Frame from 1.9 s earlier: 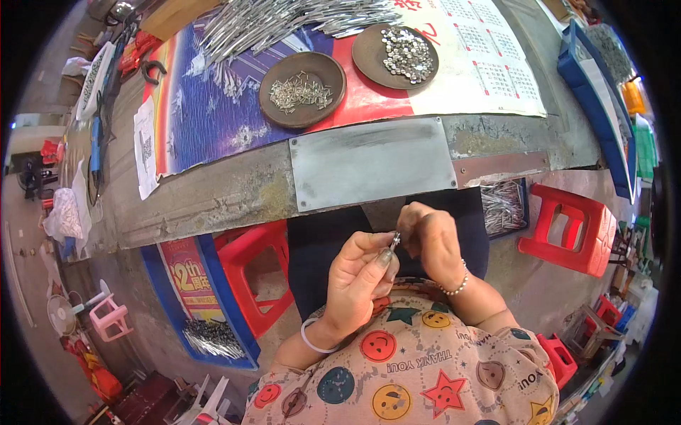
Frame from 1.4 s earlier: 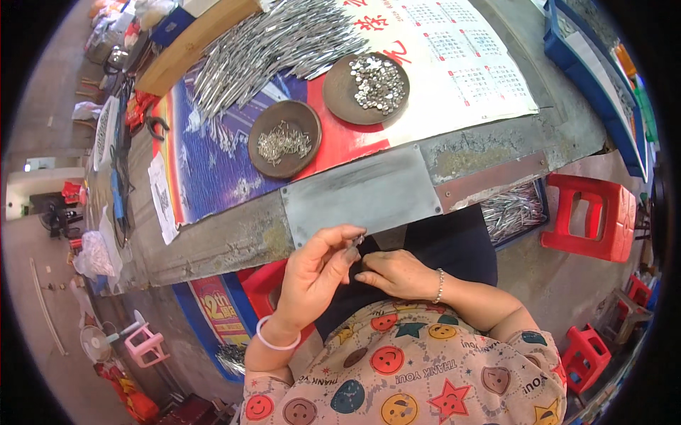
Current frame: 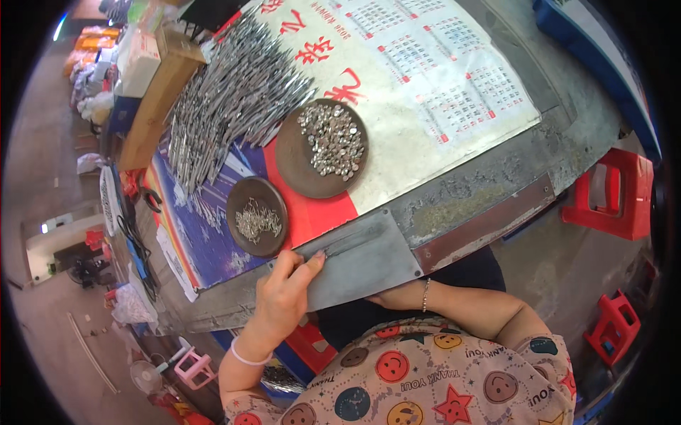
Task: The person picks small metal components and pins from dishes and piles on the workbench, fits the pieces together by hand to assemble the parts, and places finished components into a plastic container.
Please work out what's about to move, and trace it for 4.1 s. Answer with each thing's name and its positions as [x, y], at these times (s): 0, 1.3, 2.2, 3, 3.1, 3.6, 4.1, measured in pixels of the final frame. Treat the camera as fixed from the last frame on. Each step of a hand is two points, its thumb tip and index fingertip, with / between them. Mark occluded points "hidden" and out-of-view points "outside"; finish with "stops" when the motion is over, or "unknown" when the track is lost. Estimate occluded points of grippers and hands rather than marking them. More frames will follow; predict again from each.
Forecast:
slim metal tweezer-like assembly: [315, 259] [339, 337] [336, 357] [333, 344] [336, 336] [330, 329] [359, 327]
left hand: [305, 275]/[322, 256] [343, 348]/[334, 327] [345, 361]/[331, 347] [344, 347]/[333, 333] [345, 347]/[335, 332] [338, 344]/[324, 322] [364, 341]/[346, 321]
right hand: [366, 295]/[357, 279] [339, 344]/[341, 334] [322, 359]/[334, 355] [328, 342]/[326, 345] [329, 332]/[329, 323] [340, 338]/[338, 333] [360, 317]/[358, 307]

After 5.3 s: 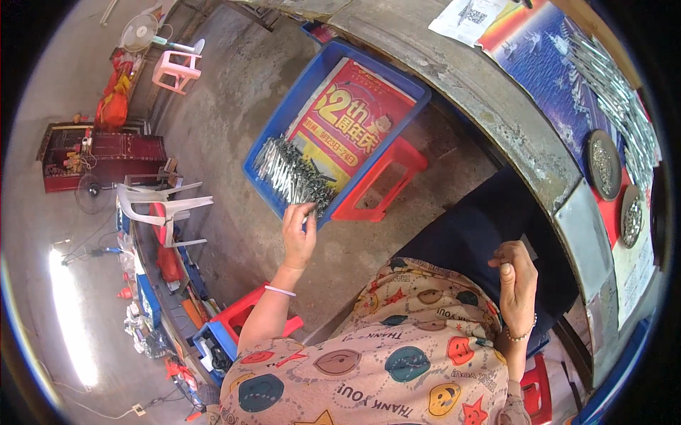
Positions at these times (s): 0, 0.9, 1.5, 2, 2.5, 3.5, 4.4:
slim metal tweezer-like piece: hidden hidden [582, 108] [566, 119] [539, 136] [514, 276] [566, 278]
thin flat metal strip: hidden hidden [592, 117] [589, 117] [584, 105] stops
small metal spring pin: hidden hidden hidden hidden hidden [611, 160] [578, 265]
left hand: [312, 215]/[312, 206] [611, 146]/[618, 142] [575, 103]/[578, 95] [576, 108]/[583, 109] [537, 138]/[548, 119] [514, 273]/[523, 271] [557, 273]/[568, 270]
right hand: [507, 261]/[501, 257] [601, 289]/[602, 287] [600, 282]/[603, 284] [600, 279]/[603, 281] [603, 271]/[606, 272] [614, 165]/[615, 167] [580, 271]/[568, 277]

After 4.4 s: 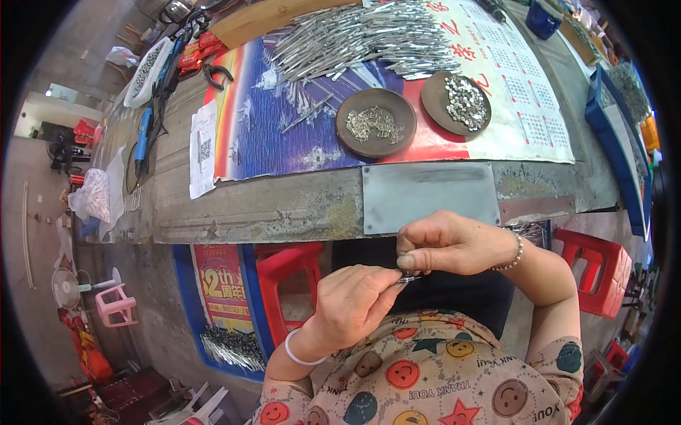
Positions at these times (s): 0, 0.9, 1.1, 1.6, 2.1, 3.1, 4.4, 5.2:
slim metal tweezer-like piece: [405, 278] [395, 282] [402, 283] [409, 281] [409, 282] [400, 294] [414, 275] [399, 275]
small metal spring pin: [405, 256] hidden hidden [412, 276] hidden hidden hidden hidden
left hand: [397, 281]/[395, 276] [397, 287]/[394, 278] [398, 288]/[395, 279] [403, 288]/[401, 275] [402, 283]/[401, 272] [395, 294]/[400, 284] [409, 275]/[415, 263] [395, 276]/[399, 262]
right hand: [404, 265]/[414, 269] [426, 289]/[421, 276] [424, 293]/[426, 280] [420, 280]/[421, 274] [418, 291]/[426, 279] [468, 134]/[467, 127] [463, 191]/[468, 184] [421, 262]/[426, 254]

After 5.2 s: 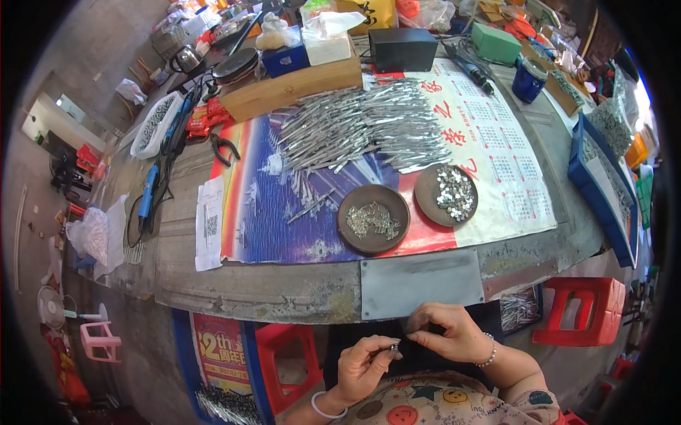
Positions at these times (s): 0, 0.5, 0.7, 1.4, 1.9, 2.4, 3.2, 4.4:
slim metal tweezer-like piece: [394, 351] [391, 347] [395, 344] [417, 359] [415, 352] [423, 345] [426, 348] [420, 354]
small round silver cap: hidden hidden [402, 348] [421, 355] [417, 347] [425, 342] [430, 345] hidden
left hand: [390, 351]/[393, 340] [385, 348]/[389, 338] [390, 349]/[395, 333] [412, 370]/[419, 355] [414, 363]/[416, 350] [421, 360]/[422, 346] [425, 365]/[426, 348] [411, 354]/[423, 345]
right hand: [413, 338]/[417, 332] [410, 350]/[413, 341] [407, 352]/[411, 343] [419, 362]/[429, 352] [416, 355]/[422, 346] [422, 346]/[428, 343] [421, 351]/[458, 308] [471, 310]/[478, 306]

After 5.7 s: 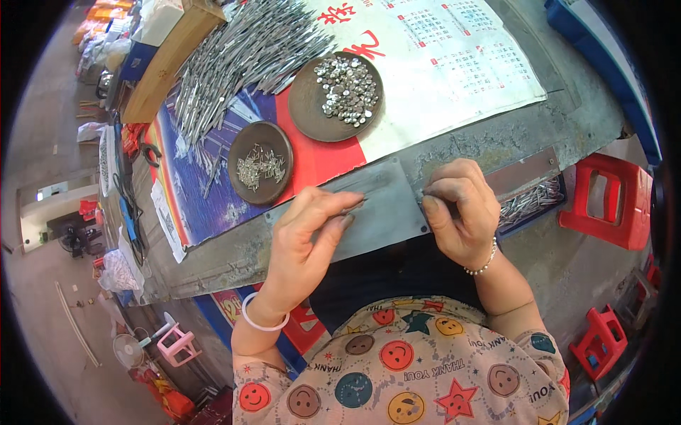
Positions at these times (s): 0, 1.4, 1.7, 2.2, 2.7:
slim metal tweezer-like piece: [351, 208] [374, 194] [338, 210] [328, 273] [333, 286]
left hand: [341, 222]/[354, 200] [367, 212]/[389, 185] [329, 230]/[349, 206] [325, 285]/[324, 258] [330, 302]/[324, 278]
right hand: [420, 196]/[435, 190] [420, 199]/[433, 194] [419, 194]/[432, 191] [390, 256]/[395, 251] [330, 289]/[338, 283]

